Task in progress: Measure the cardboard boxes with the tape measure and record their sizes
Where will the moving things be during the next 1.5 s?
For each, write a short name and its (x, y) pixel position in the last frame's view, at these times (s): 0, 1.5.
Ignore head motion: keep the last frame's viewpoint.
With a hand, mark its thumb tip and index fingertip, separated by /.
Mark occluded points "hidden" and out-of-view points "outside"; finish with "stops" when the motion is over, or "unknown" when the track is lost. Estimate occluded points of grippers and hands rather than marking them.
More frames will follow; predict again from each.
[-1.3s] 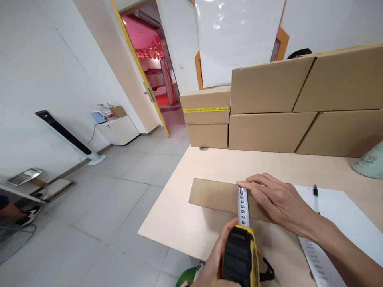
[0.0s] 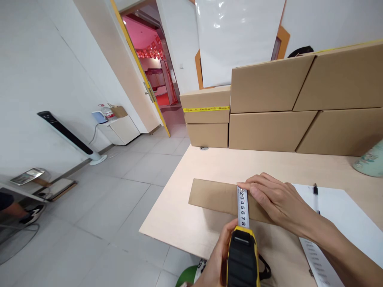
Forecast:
left hand: (252, 268)/(245, 222) (254, 286)/(246, 221)

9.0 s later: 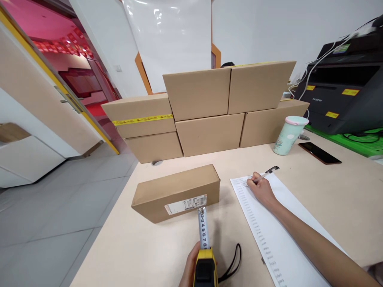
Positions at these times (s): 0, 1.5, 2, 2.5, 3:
black and yellow tape measure: hidden (205, 270) (206, 286) outside outside
small flat cardboard box with white label: (178, 194) (178, 194) (178, 194) (176, 223) (173, 255)
black and clear pen: (266, 174) (270, 175) (265, 202) stops
right hand: (249, 181)/(255, 184) (252, 175)/(255, 181) (251, 180)/(242, 171) (200, 222)/(185, 201) outside/(206, 262)

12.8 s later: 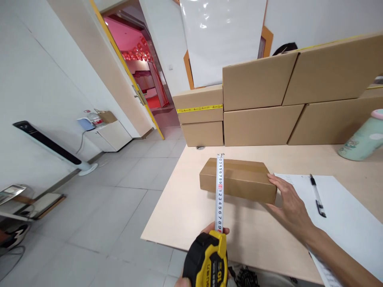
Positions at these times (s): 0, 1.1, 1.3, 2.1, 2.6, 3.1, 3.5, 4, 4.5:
black and yellow tape measure: (206, 260) (232, 244) (236, 239) (238, 239) (239, 238) (239, 239) (194, 224) (194, 212) (186, 185)
left hand: (196, 283)/(218, 224) (223, 239)/(233, 217) (231, 231)/(241, 218) (230, 231)/(241, 217) (232, 232)/(241, 216) (232, 233)/(241, 215) (187, 240)/(191, 201) (189, 209)/(197, 202) (175, 181)/(186, 169)
right hand: (264, 198)/(270, 178) (268, 183)/(258, 176) (254, 164)/(246, 161) (241, 162)/(236, 165) (242, 163)/(236, 166) (241, 162)/(236, 165) (267, 165)/(260, 161) (274, 208)/(264, 195) (264, 180)/(265, 161)

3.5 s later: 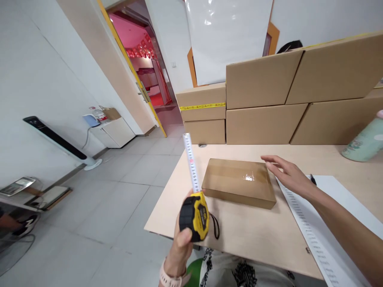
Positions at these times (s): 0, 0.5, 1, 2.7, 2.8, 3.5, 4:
black and yellow tape measure: (194, 217) (195, 206) (187, 180) (238, 230) stops
small flat cardboard box with white label: (238, 182) (239, 183) (240, 171) (235, 169) stops
left hand: (188, 231)/(192, 195) (190, 204)/(197, 198) (177, 176)/(188, 165) (219, 225)/(242, 208) unknown
right hand: (267, 163)/(261, 160) (273, 206)/(264, 193) (264, 178)/(265, 160) (245, 147)/(237, 153) stops

